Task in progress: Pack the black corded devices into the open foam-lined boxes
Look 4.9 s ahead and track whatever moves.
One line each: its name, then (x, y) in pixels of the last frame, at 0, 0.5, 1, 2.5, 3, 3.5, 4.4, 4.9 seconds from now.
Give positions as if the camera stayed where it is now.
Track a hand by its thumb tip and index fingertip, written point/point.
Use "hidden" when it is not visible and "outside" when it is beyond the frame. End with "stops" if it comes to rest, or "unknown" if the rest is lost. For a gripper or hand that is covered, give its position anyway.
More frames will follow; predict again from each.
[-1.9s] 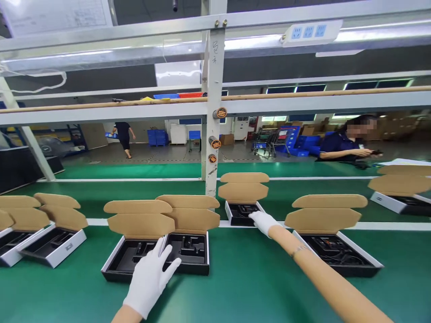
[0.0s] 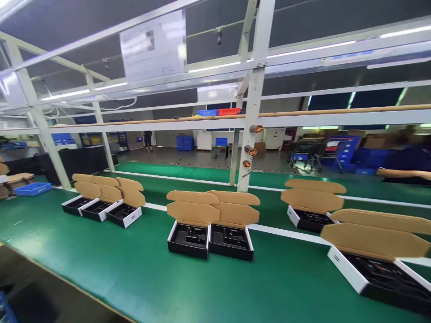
black corded device: hidden (290, 283) (234, 252) (252, 260) (261, 256) (261, 236) (266, 238) (264, 252)
open foam-lined cardboard box: (232, 227) (232, 227) (232, 227) (232, 227) (232, 227) (232, 227) (271, 232) (268, 241)

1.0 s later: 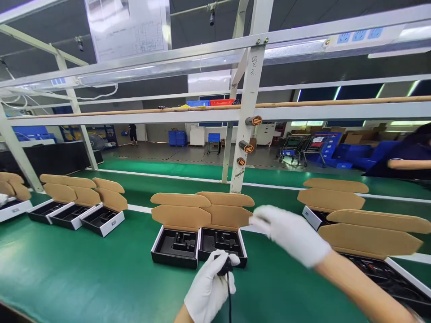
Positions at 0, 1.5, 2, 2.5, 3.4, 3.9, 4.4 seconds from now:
black corded device: (226, 266) (248, 280) (258, 273) (255, 241) (262, 247) (258, 259) (268, 271)
open foam-lined cardboard box: (224, 230) (224, 230) (224, 230) (224, 230) (268, 241) (263, 247) (272, 252)
left hand: (226, 249)/(225, 255) (229, 265)/(232, 244) (234, 317)/outside (227, 306)/(227, 299) (260, 246)/(251, 225) (264, 270)/(265, 263) (270, 289)/(261, 280)
right hand: (254, 221)/(262, 230) (243, 292)/(230, 267) (260, 279)/(251, 252) (263, 237)/(256, 228) (256, 248)/(252, 244) (266, 262)/(266, 265) (276, 284)/(279, 284)

